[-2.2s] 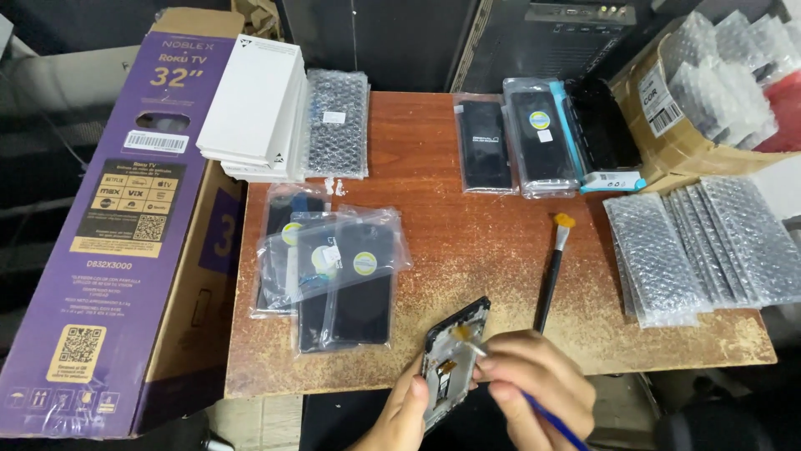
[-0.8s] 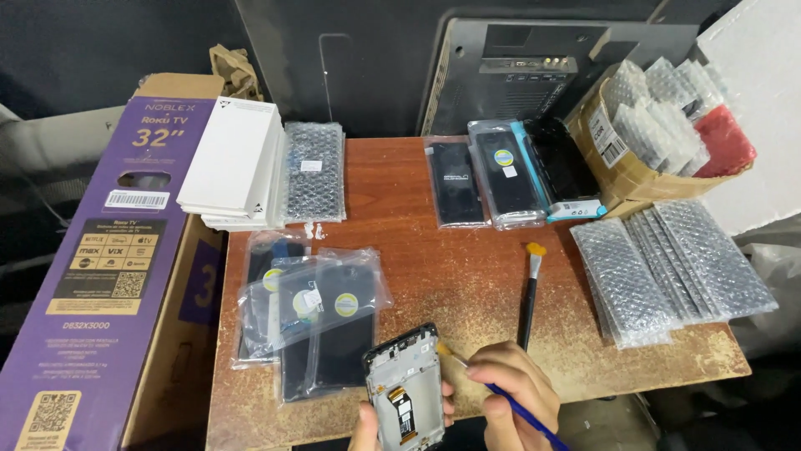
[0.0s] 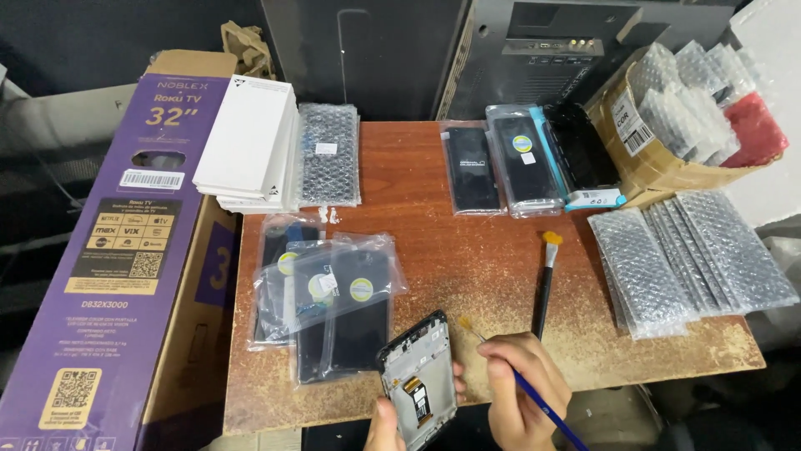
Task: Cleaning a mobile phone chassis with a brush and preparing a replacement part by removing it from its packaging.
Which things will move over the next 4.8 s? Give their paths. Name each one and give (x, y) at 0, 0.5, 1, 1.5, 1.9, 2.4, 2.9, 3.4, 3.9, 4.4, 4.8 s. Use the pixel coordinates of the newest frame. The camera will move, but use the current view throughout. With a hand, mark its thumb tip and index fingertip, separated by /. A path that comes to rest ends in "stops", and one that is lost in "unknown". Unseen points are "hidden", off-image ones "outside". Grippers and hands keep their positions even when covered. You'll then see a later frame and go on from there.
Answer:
blue-handled brush: (526, 387) (505, 402) (506, 406) (574, 400) (657, 402) (645, 416) (647, 404) (644, 406) (667, 427) (590, 418) (579, 401)
phone chassis with silver back: (419, 382) (444, 375) (446, 372) (430, 386) (416, 397) (427, 407) (432, 412) (438, 413) (435, 403) (444, 399) (450, 390)
left hand: (378, 399)/(447, 369) (423, 427)/(445, 348) (426, 420)/(449, 349) (390, 389)/(457, 376) (372, 363)/(451, 435) (380, 372)/(473, 448) (379, 379)/(482, 448) (386, 387)/(488, 446) (386, 396)/(476, 403) (407, 414)/(461, 388) (421, 418)/(461, 370)
right hand: (498, 357)/(483, 351) (459, 347)/(459, 348) (461, 345)/(463, 349) (537, 383)/(499, 359) (627, 414)/(546, 392) (596, 430)/(533, 402) (604, 420)/(537, 388) (600, 407)/(535, 394) (638, 416)/(570, 414) (540, 409)/(519, 375) (546, 395)/(517, 378)

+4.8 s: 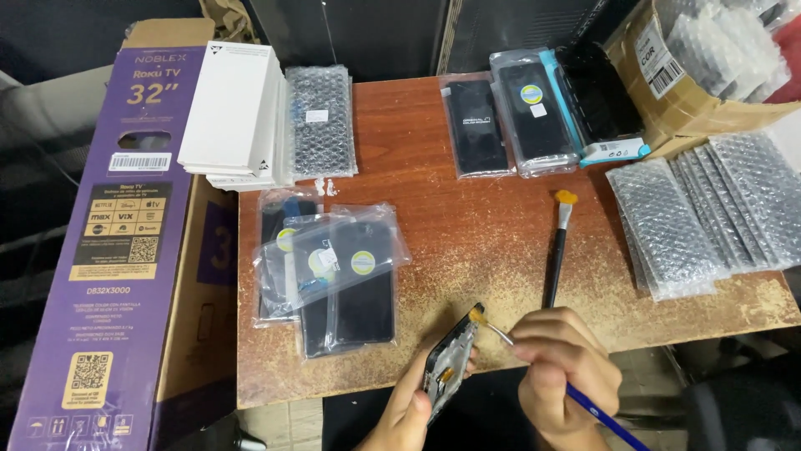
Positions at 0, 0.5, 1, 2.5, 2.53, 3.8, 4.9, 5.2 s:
blue-handled brush: (571, 391) (580, 379) (526, 431) (401, 359) stops
phone chassis with silver back: (451, 363) (451, 365) (450, 361) (243, 426) (248, 424) (241, 438) (237, 437) outside
clear plastic sleeve with stickers: (332, 257) (332, 257) (332, 257) (346, 236) (353, 236) (428, 318) (423, 372) (414, 371)
left hand: (418, 394)/(464, 341) (418, 393)/(466, 343) (414, 393)/(451, 327) outside/(260, 361) outside/(264, 357) outside/(247, 349) outside/(255, 354) outside/(250, 375)
right hand: (546, 371)/(519, 351) (560, 360)/(524, 344) (510, 417)/(484, 399) (426, 236)/(418, 220) (434, 238)/(427, 225) (444, 338)/(440, 264) (463, 402)/(412, 327) (457, 401)/(407, 318)

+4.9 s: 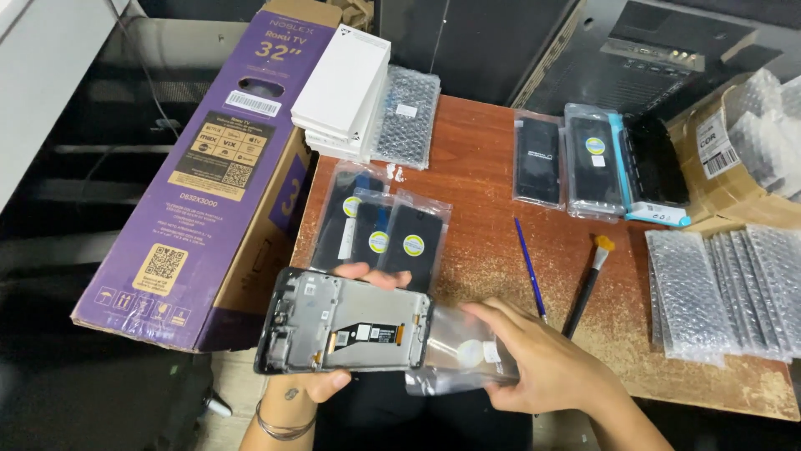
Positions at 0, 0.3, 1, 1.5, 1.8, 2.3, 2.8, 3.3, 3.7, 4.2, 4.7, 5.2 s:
phone chassis with silver back: (344, 324) (340, 336) (355, 337) (407, 349) (427, 325) (488, 312) (498, 323) (509, 327) (529, 307) (528, 318) (512, 317) (505, 366)
clear plastic sleeve with stickers: (463, 347) (453, 343) (462, 355) (456, 343) (440, 333) (497, 317) (497, 322) (508, 326) (526, 303) (525, 313) (507, 311) (505, 357)
left hand: (344, 377)/(364, 268) (351, 387)/(359, 282) (357, 389)/(359, 283) (397, 411)/(407, 302) (417, 378)/(409, 249) (445, 404)/(420, 284) (477, 405)/(479, 324) (458, 346)/(475, 330) (463, 345)/(464, 306) (456, 332)/(457, 304) (457, 329)/(451, 292) (469, 342)/(443, 336)
right hand: (490, 385)/(460, 307) (485, 383)/(457, 299) (488, 396)/(460, 310) (472, 385)/(461, 298) (452, 385)/(460, 295) (475, 370)/(510, 289) (470, 367)/(504, 292) (482, 374)/(502, 295) (481, 344)/(532, 287) (473, 348)/(532, 290) (475, 352)/(523, 291) (507, 355)/(477, 354)

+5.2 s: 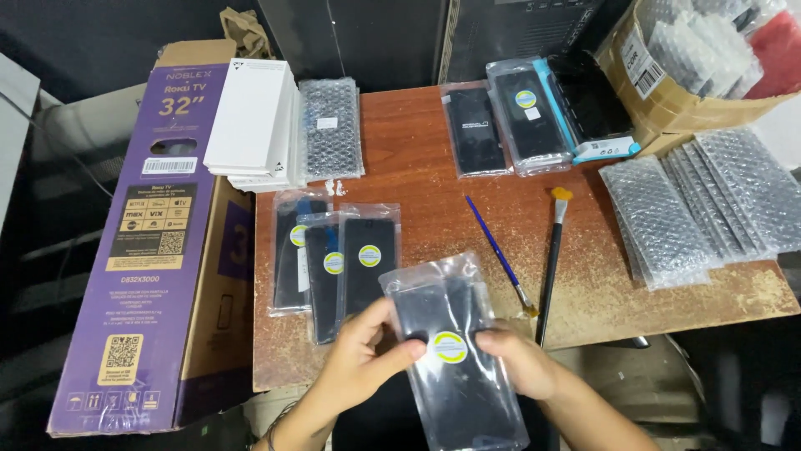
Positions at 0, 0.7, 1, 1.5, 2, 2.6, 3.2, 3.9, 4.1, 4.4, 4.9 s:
phone chassis with silver back: (454, 363) (398, 271) (468, 149) (458, 124) (470, 126) stops
clear plastic sleeve with stickers: (452, 355) (395, 267) (468, 148) (458, 123) (470, 125) stops
black phone screen assembly: (369, 267) (369, 267) (369, 267) (369, 267) (366, 270) (400, 295) (442, 284) (428, 269) (413, 280) (422, 276) (438, 284)
clear plastic sleeve with small green parts: (369, 264) (369, 264) (369, 264) (369, 264) (366, 267) (397, 295) (443, 279) (430, 264) (415, 277) (425, 274) (441, 281)
left hand: (425, 345)/(399, 346) (353, 298)/(359, 266) (324, 356)/(301, 309) (315, 354)/(314, 332) (363, 344)/(352, 308) (293, 342)/(323, 307) (412, 340)/(403, 325) (390, 335)/(393, 330) (380, 332)/(376, 350) (386, 331)/(384, 349) (390, 339)/(384, 361)
right hand: (479, 340)/(453, 346) (458, 313)/(453, 321) (499, 175)/(511, 158) (453, 183)/(454, 154) (368, 318)/(365, 256) (428, 313)/(419, 282) (488, 233)/(486, 248) (490, 209)/(481, 208) (474, 236)/(462, 229) (483, 213)/(488, 240) (510, 217)/(512, 228)

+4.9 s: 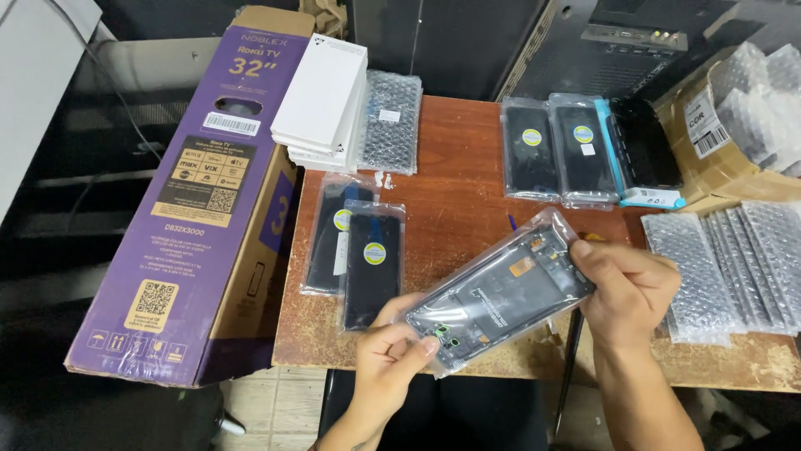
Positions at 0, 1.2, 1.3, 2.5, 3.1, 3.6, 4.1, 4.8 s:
black phone screen assembly: (498, 296) (413, 291) (400, 279) (379, 267) stops
clear plastic sleeve with small green parts: (498, 293) (604, 264) (594, 259) (514, 288) (455, 287) (498, 280) (494, 279) (501, 280)
left hand: (435, 340)/(423, 361) (365, 324)/(369, 314) (358, 315)/(363, 311) (447, 316)/(465, 303) (458, 337)/(426, 335) (464, 338)/(470, 316) (459, 338)/(467, 325) (464, 337)/(482, 319)
right hand: (578, 245)/(578, 256) (698, 201)/(683, 208) (699, 205)/(681, 212) (469, 349)/(493, 302) (491, 331)/(486, 323) (471, 346)/(481, 341) (461, 358)/(470, 351) (462, 360)/(476, 349)

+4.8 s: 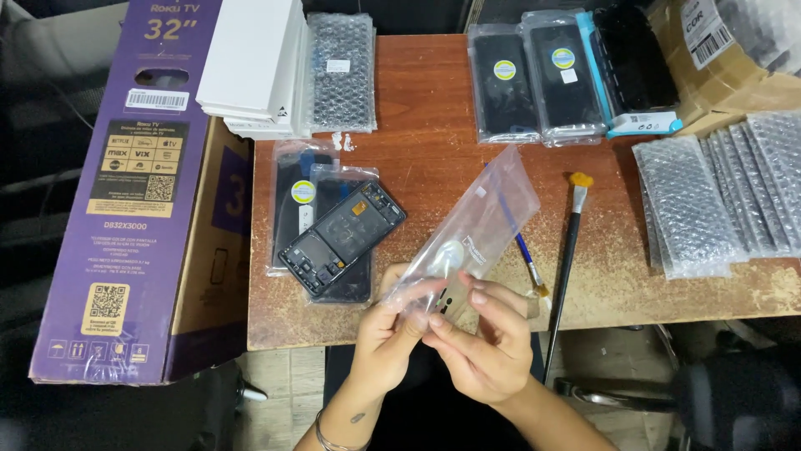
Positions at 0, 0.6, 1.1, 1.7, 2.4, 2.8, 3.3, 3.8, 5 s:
black phone screen assembly: (343, 237) (343, 237) (343, 237) (343, 237) (343, 237) (343, 237) (343, 237) (343, 237) (471, 279)
clear plastic sleeve with small green parts: (463, 241) (482, 231) (471, 230) (423, 218) (448, 212) (450, 210) (456, 224) (540, 264) (438, 217)
left hand: (422, 309)/(446, 285) (420, 319)/(446, 301) (417, 316)/(439, 282) (417, 307)/(411, 294) (415, 301)/(415, 303) (415, 298)/(416, 286) (411, 296)/(414, 287) (411, 314)/(432, 321) (461, 336)/(438, 288)
right hand: (427, 331)/(437, 320) (432, 345)/(430, 325) (425, 337)/(426, 317) (415, 321)/(429, 293) (422, 313)/(425, 301) (423, 310)/(424, 297) (453, 317)/(460, 292) (577, 265)/(594, 265) (519, 288)/(514, 261)

